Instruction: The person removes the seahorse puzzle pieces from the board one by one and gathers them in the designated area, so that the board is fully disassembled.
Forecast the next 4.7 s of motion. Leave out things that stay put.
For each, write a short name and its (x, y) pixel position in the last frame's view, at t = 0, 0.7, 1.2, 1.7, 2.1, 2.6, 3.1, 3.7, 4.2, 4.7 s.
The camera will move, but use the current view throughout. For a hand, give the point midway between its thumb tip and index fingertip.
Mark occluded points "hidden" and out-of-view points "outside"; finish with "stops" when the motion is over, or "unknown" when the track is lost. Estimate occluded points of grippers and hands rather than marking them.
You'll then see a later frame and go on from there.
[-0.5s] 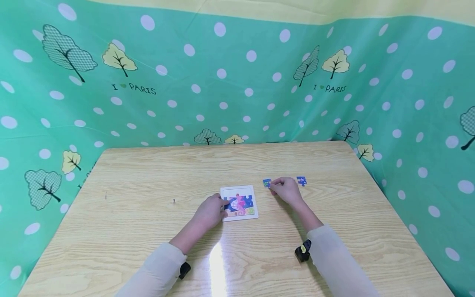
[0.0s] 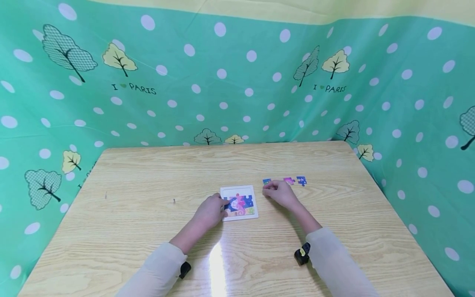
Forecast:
right hand: (261, 191) (254, 196) (249, 197) (247, 199) stops

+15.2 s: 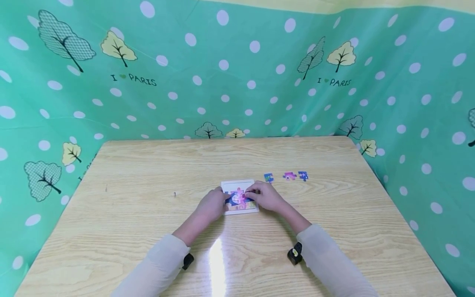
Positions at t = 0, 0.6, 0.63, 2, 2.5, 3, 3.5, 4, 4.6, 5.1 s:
right hand: (243, 196) (242, 194) (242, 194) (245, 197) (245, 196) (246, 196) (246, 195) (247, 195) (252, 194) (254, 193)

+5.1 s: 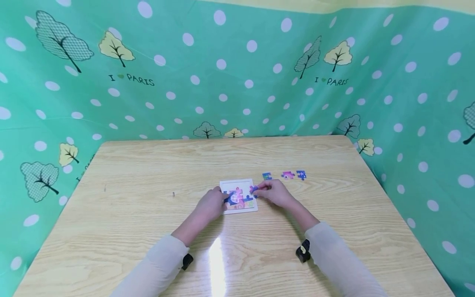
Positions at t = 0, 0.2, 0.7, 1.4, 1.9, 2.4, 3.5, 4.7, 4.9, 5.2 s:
blue and pink jigsaw piece: (253, 189) (254, 188) (262, 186) (275, 186) (286, 186) (300, 189) (306, 187) stops
right hand: (253, 193) (255, 192) (262, 190) (276, 189) (288, 187) (301, 188) (308, 184) (307, 182) (306, 180) (299, 180)

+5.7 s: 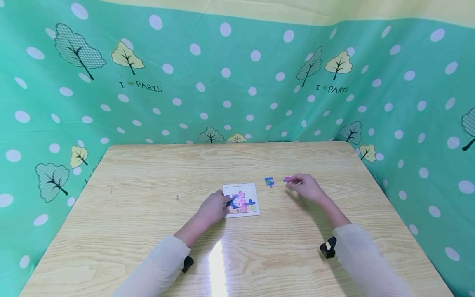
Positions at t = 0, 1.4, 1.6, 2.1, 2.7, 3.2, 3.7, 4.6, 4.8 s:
right hand: (285, 184) (254, 191) (250, 192) (245, 194) (250, 199) (251, 201) (249, 204) stops

